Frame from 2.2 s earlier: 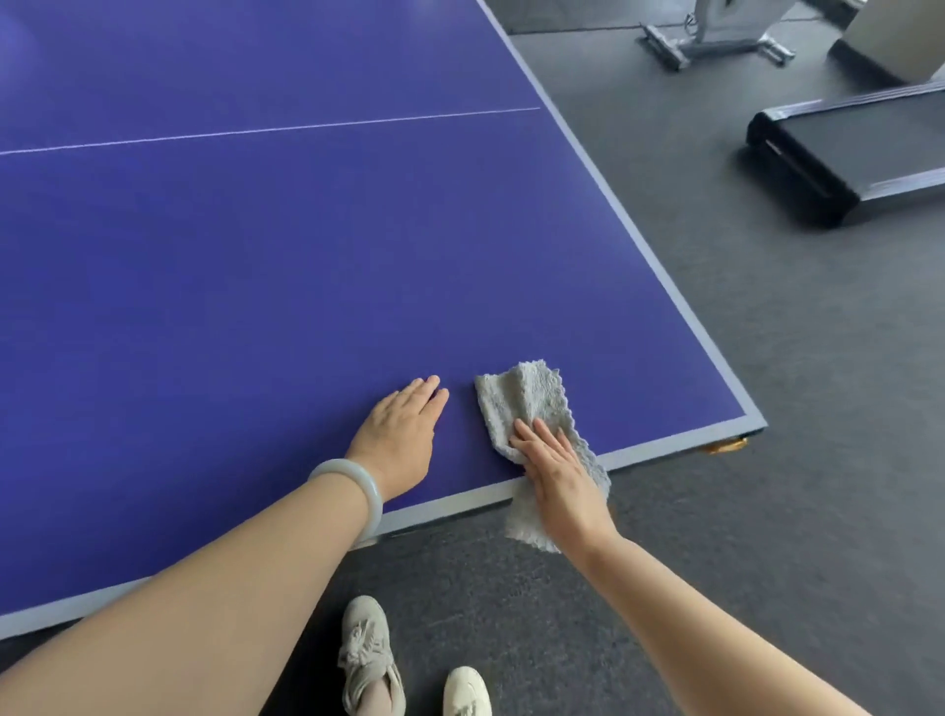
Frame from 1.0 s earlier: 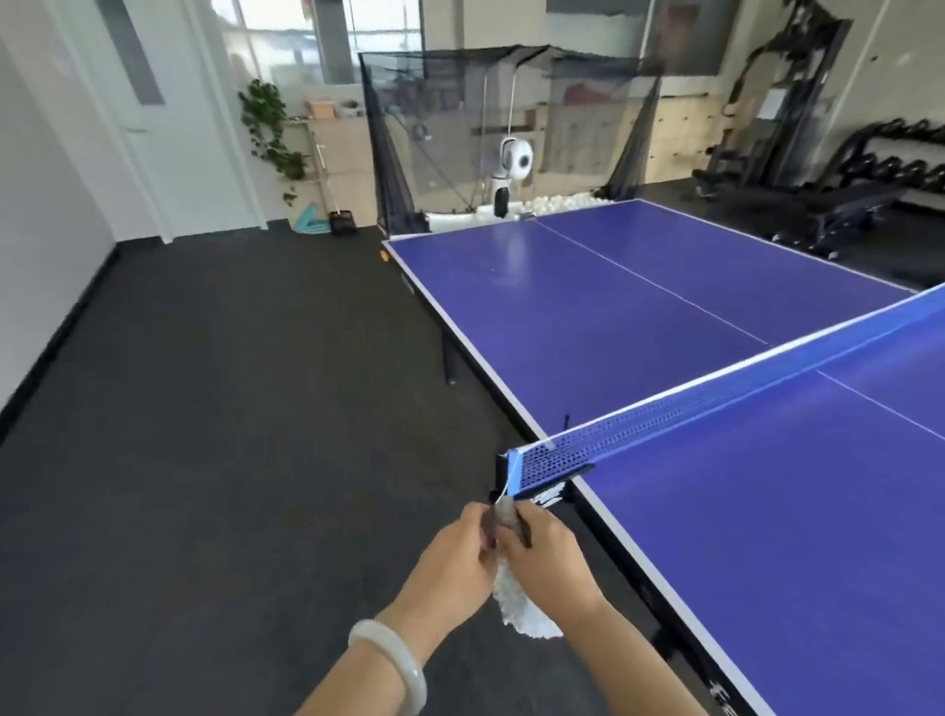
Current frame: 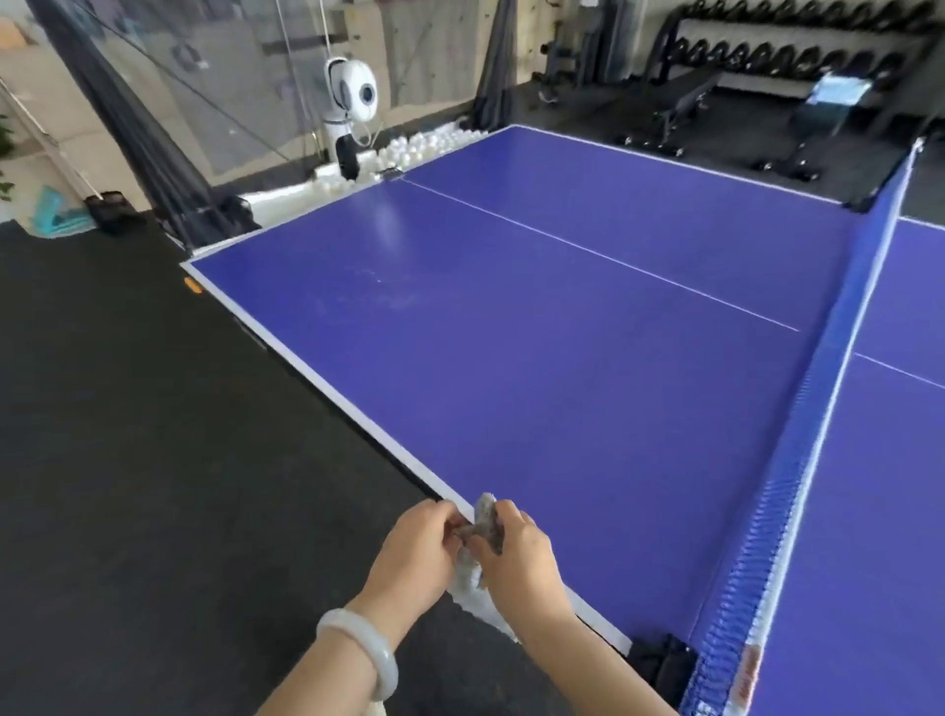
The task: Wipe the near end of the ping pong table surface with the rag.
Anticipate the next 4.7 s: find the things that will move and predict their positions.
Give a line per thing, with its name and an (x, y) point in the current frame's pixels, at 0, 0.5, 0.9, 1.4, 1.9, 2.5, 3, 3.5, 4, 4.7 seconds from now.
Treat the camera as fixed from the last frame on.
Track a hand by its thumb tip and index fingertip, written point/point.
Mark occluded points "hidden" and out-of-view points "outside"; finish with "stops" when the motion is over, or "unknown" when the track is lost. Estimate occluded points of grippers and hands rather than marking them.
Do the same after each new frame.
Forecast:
gray scalloped rag: (472, 568) (584, 527) (599, 521) (605, 528) (603, 555) (599, 560) (567, 568) (626, 569) (634, 515) (690, 484)
left hand: (454, 524)/(461, 530) (586, 483)/(575, 494) (577, 462)/(574, 461) (568, 473)/(561, 465) (539, 452)/(556, 448) (543, 447)/(559, 447) (541, 449)/(560, 447) (535, 454)/(558, 451) (541, 382)/(551, 378) (540, 370)/(545, 362)
right hand: (475, 527)/(483, 534) (615, 495)/(625, 501) (662, 565)/(681, 558) (700, 593)/(708, 595) (647, 549)/(698, 595) (634, 526)/(688, 587) (601, 560)/(641, 618) (662, 548)/(718, 584) (663, 494)/(712, 497) (714, 461)/(761, 468)

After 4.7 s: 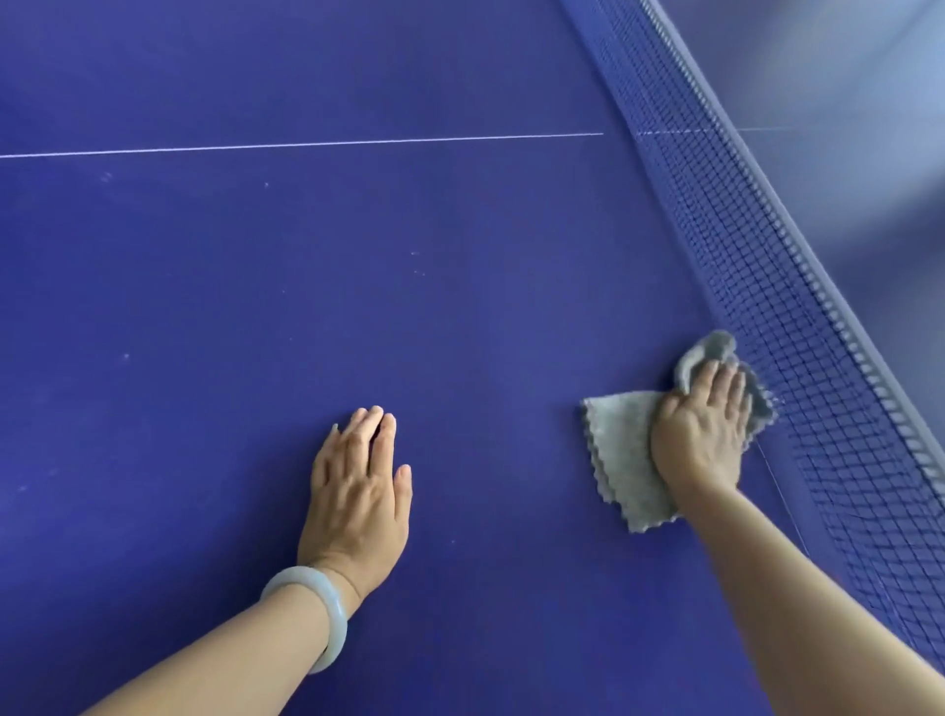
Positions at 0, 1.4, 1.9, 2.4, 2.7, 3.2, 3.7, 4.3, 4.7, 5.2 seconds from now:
gray scalloped rag: (672, 435) (504, 607) (560, 611) (620, 558) (658, 492) (660, 394) (618, 289) (605, 235) (587, 216) (605, 221)
left hand: (401, 463)/(381, 425) (384, 467)/(376, 426) (383, 462)/(376, 426) (389, 472)/(375, 428) (405, 461)/(380, 440) (526, 346)/(516, 310) stops
right hand: (682, 393)/(724, 362) (505, 584)/(482, 514) (570, 595)/(549, 519) (628, 519)/(643, 459) (667, 451)/(698, 402) (645, 358)/(670, 310) (607, 259)/(622, 222) (594, 211)/(599, 171) (570, 193)/(575, 162) (597, 193)/(610, 164)

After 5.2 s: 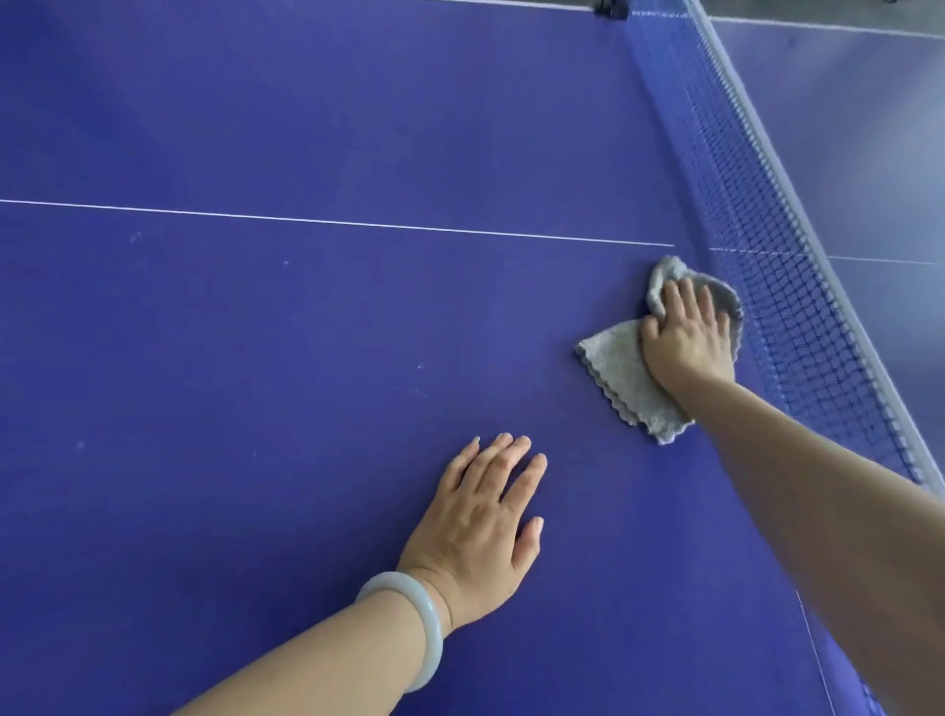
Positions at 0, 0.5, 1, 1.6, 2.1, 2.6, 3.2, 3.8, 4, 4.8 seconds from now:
gray scalloped rag: (661, 351) (558, 560) (571, 554) (502, 460) (464, 537) (465, 451) (477, 331) (392, 332) (438, 459) (444, 541)
left hand: (533, 516)/(529, 460) (505, 486)/(508, 440) (583, 546)/(572, 493) (539, 453)/(519, 390) (491, 581)/(489, 497) (481, 458)/(495, 402) (503, 330)/(519, 284) (420, 326)/(414, 280) (472, 462)/(480, 401) (455, 557)/(485, 494)
right hand: (656, 320)/(677, 286) (539, 494)/(523, 439) (644, 420)/(684, 382) (634, 416)/(684, 380) (621, 419)/(638, 378) (538, 347)/(576, 319) stops

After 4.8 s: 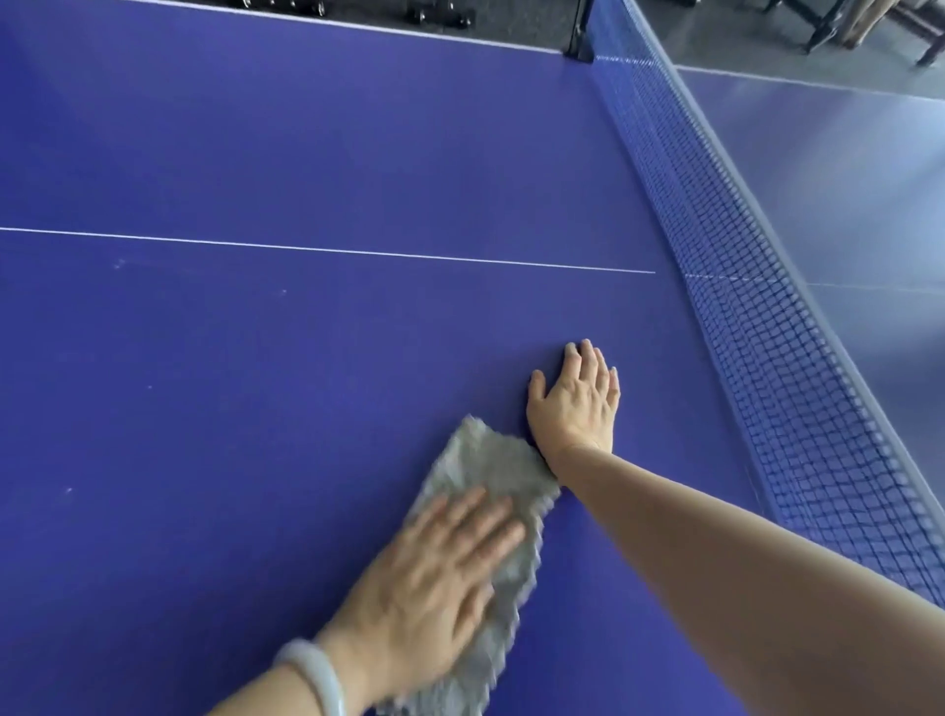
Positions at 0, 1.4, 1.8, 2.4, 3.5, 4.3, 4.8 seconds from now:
gray scalloped rag: (470, 568) (340, 578) (297, 700) outside outside outside outside
left hand: (481, 584)/(506, 518) (377, 568)/(366, 499) (313, 706)/(340, 611) outside/(178, 636) outside/(114, 632) outside outside
right hand: (544, 371)/(579, 343) (441, 575)/(447, 517) (437, 576)/(446, 516) (430, 579)/(452, 517) (300, 639)/(338, 560) (277, 641)/(338, 559) (276, 643)/(339, 560)

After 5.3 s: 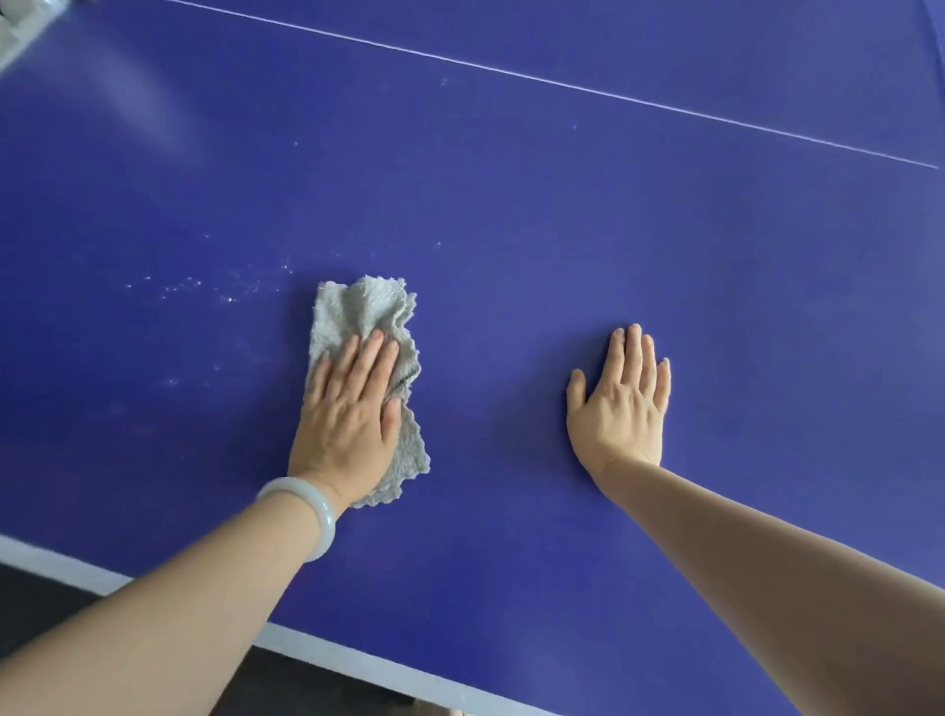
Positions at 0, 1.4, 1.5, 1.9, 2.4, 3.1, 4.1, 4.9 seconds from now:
gray scalloped rag: (366, 390) (178, 450) (184, 447) (242, 451) (191, 423) (201, 455) (149, 342) (145, 294)
left hand: (386, 395)/(381, 345) (201, 462)/(215, 404) (209, 449)/(214, 390) (246, 465)/(278, 410) (211, 429)/(230, 374) (226, 466)/(241, 409) (166, 343)/(164, 293) (160, 295)/(175, 256)
right hand: (584, 373)/(627, 334) (462, 451)/(501, 406) (464, 451)/(502, 408) (462, 455)/(499, 409) (311, 421)/(340, 371) (295, 415)/(324, 369) (281, 412)/(314, 366) (336, 412)/(356, 366)

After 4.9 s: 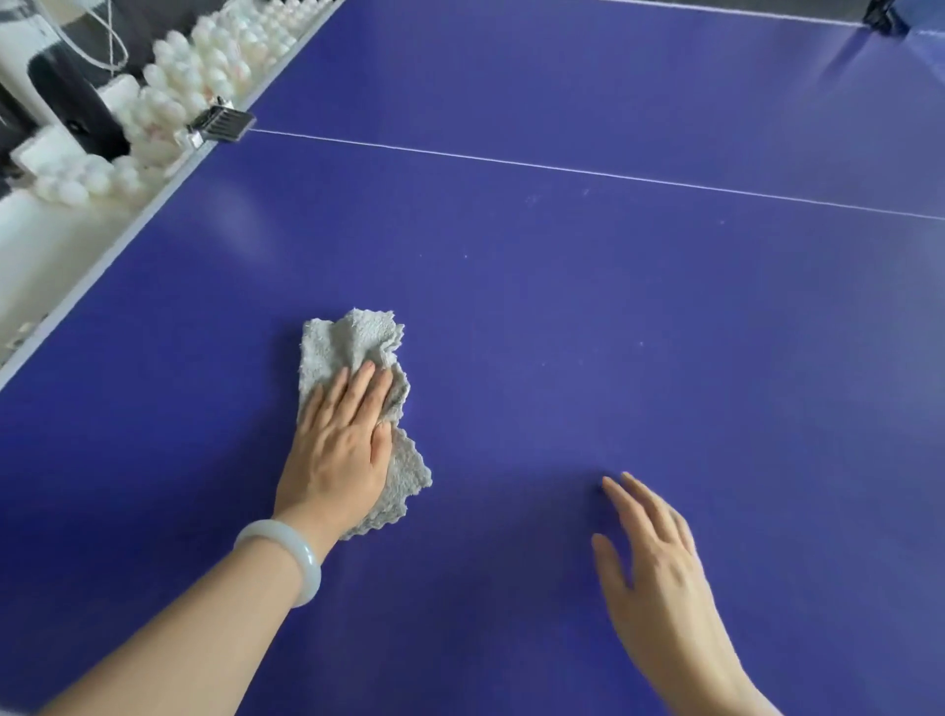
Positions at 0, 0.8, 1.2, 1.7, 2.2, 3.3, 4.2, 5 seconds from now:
gray scalloped rag: (359, 422) (607, 387) (641, 409) (521, 284) (527, 288) (544, 284) (562, 261) (545, 284)
left hand: (383, 424)/(381, 377) (616, 393)/(639, 350) (676, 426)/(686, 380) (549, 286)/(545, 257) (563, 295)/(559, 262) (573, 288)/(564, 263) (586, 262)/(598, 229) (570, 294)/(577, 260)
right hand: (600, 544)/(612, 486) (713, 381)/(725, 349) (715, 380)/(727, 349) (708, 387)/(722, 356) (766, 293)/(797, 280) (760, 293)/(801, 281) (629, 240)/(653, 228) (626, 241)/(653, 229)

